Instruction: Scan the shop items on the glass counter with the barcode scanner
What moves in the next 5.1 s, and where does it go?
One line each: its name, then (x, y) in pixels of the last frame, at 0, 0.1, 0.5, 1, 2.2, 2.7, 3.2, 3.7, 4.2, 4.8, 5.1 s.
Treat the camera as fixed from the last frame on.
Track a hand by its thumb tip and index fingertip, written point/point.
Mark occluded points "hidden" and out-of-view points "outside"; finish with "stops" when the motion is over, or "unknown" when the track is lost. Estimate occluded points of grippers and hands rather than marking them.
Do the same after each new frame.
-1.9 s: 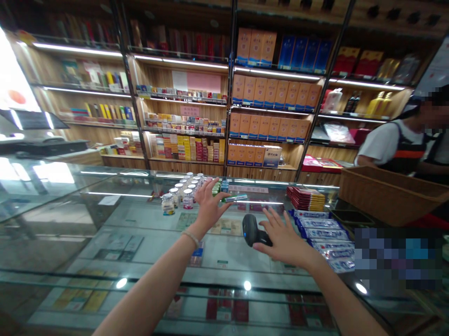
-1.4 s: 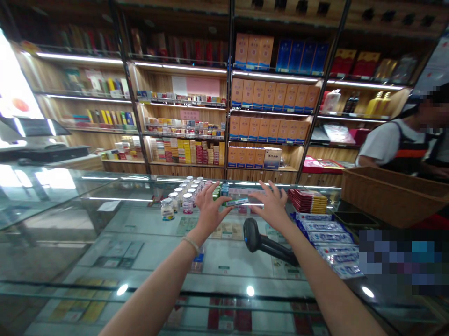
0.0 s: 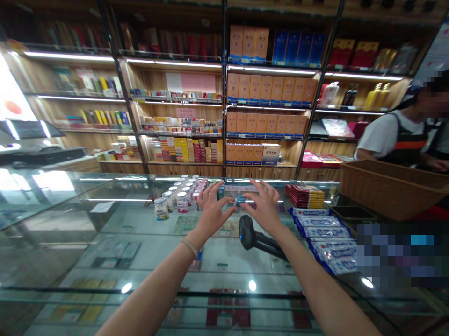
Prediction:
blue-green chewing gum pack: (239, 200) (239, 200) (243, 196) (270, 190) (281, 189) stops
left hand: (235, 206)/(233, 202) (235, 206)/(234, 203) (238, 200)/(237, 199) (268, 193)/(266, 192) (279, 193)/(278, 191) (280, 191)/(277, 188) (280, 187)/(278, 186) (281, 186)/(278, 183) (282, 186)/(278, 183) (280, 186)/(275, 171) (280, 183)/(273, 169)
right hand: (243, 202)/(242, 199) (242, 202)/(242, 200) (246, 197)/(246, 193) (275, 189)/(274, 186) (283, 190)/(283, 187) (284, 189)/(283, 186) (286, 187)/(284, 186) (289, 185)/(287, 181) (289, 184)/(288, 179) (287, 188)/(287, 173) (287, 186)/(288, 173)

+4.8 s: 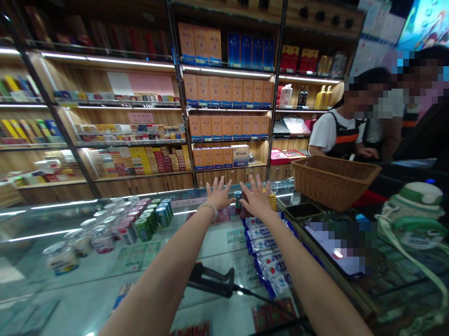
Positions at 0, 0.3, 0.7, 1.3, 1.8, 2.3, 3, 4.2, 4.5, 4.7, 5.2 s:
blue-green chewing gum pack: hidden hidden hidden hidden hidden hidden (162, 215) (165, 219) (172, 221) (178, 220) (192, 223)
left hand: (236, 199)/(231, 181) (233, 196)/(227, 180) (222, 196)/(218, 181) (188, 214)/(188, 199) (172, 223)/(172, 208) (162, 223)/(162, 208) (158, 225)/(161, 210) (162, 225)/(163, 220) (168, 225)/(169, 221) (174, 225)/(175, 221) (189, 230)/(190, 224)
right hand: (241, 200)/(240, 184) (240, 198)/(240, 183) (227, 199)/(228, 185) (212, 212)/(216, 196) (210, 218)/(213, 203) (201, 220)/(203, 205) (171, 221)/(169, 208) (169, 223)/(172, 218) (176, 222)/(177, 218) (181, 221)/(183, 218) (197, 222)/(197, 219)

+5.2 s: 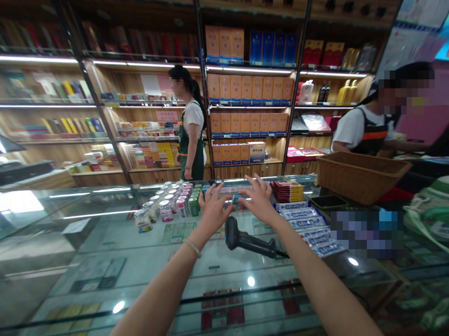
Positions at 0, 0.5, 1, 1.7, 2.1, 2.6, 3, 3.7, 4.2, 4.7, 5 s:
black handheld barcode scanner: (246, 240) (246, 240) (246, 240) (246, 240) (246, 240) (246, 240) (246, 240) (309, 300) (292, 316) (308, 267) (280, 234)
blue-green chewing gum pack: (236, 199) (240, 199) (242, 200) (251, 205) (249, 226) (246, 239) (247, 244) (257, 241) (256, 241) (249, 236) (234, 227)
left hand: (232, 205)/(232, 200) (235, 206)/(233, 202) (233, 205)/(233, 200) (242, 210)/(240, 204) (240, 232)/(237, 225) (237, 247)/(233, 240) (238, 249)/(233, 241) (249, 246)/(245, 239) (246, 243)/(243, 238) (240, 240)/(237, 234) (226, 233)/(223, 227)
right hand: (240, 199)/(239, 196) (251, 199)/(249, 195) (254, 202)/(251, 198) (264, 207)/(259, 202) (262, 229)/(258, 221) (236, 249)/(242, 230) (245, 243)/(245, 230) (301, 307)/(297, 278) (292, 327)/(290, 303) (295, 272)/(294, 251) (276, 237)/(278, 219)

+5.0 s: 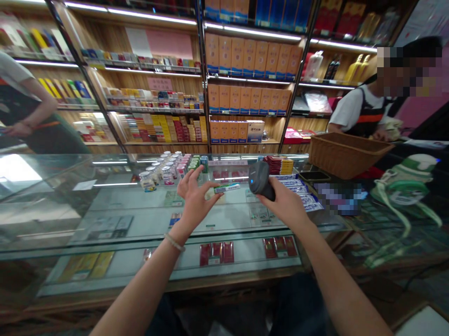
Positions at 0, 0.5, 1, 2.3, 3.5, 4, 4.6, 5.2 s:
black handheld barcode scanner: (262, 182) (242, 197) stops
blue-green chewing gum pack: (227, 188) (226, 190) (231, 193) (263, 184) (265, 154) (261, 154) (260, 157) (261, 159)
left hand: (219, 192)/(217, 187) (219, 194)/(217, 189) (223, 196)/(221, 192) (257, 194)/(255, 191) (261, 156)/(259, 157) (259, 156)/(257, 157) (258, 163)/(257, 162) (258, 163)/(260, 158)
right hand: (260, 195)/(264, 183) (240, 204)/(244, 194) (237, 204)/(242, 186) (266, 186)/(264, 181) (267, 157)/(268, 153) (264, 157)/(264, 155) (263, 161)/(263, 160) (265, 162)/(263, 160)

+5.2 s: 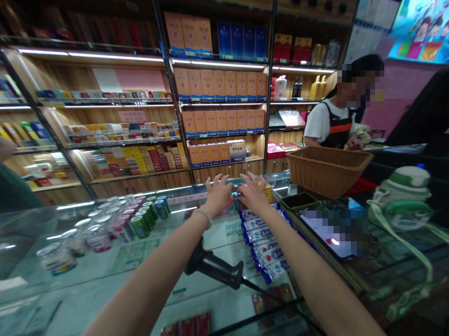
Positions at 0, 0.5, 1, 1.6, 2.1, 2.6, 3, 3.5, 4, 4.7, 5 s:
left hand: (233, 198)/(234, 191) (233, 198)/(235, 192) (232, 195)/(234, 189) (233, 195)/(233, 189) (235, 195)/(234, 189) (235, 198)/(234, 177) (230, 199)/(228, 177) (205, 198)/(202, 178) (176, 213)/(176, 197) (159, 238)/(161, 221) (157, 239)/(158, 221)
right hand: (240, 196)/(238, 194) (244, 196)/(241, 192) (243, 195)/(241, 191) (242, 195)/(242, 191) (242, 196)/(242, 191) (241, 198)/(239, 185) (240, 200)/(237, 185) (226, 197)/(225, 182) (207, 212)/(209, 198) (204, 229)/(206, 216) (205, 230)/(207, 217)

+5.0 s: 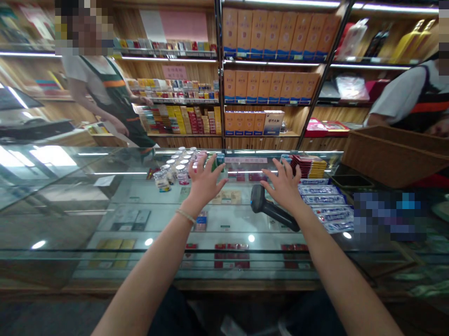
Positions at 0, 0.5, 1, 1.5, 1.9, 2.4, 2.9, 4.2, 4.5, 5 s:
blue-green chewing gum pack: (220, 160) (220, 160) (220, 160) (220, 160) (220, 164) (220, 164) (221, 166) (224, 192) stops
left hand: (226, 179)/(224, 167) (214, 177)/(211, 161) (206, 178)/(204, 163) (213, 172)/(213, 159) (217, 163)/(217, 157) (216, 163)/(217, 161) (216, 167)/(219, 165) (219, 188)/(219, 185) (221, 194)/(220, 190) (221, 194)/(219, 191)
right hand: (263, 181)/(263, 172) (248, 175)/(248, 165) (225, 171)/(225, 162) (222, 169)/(221, 158) (224, 166)/(221, 157) (223, 163)/(223, 161) (225, 166)/(225, 164) (227, 185)/(227, 183) (226, 186)/(227, 183) (244, 195)/(244, 179)

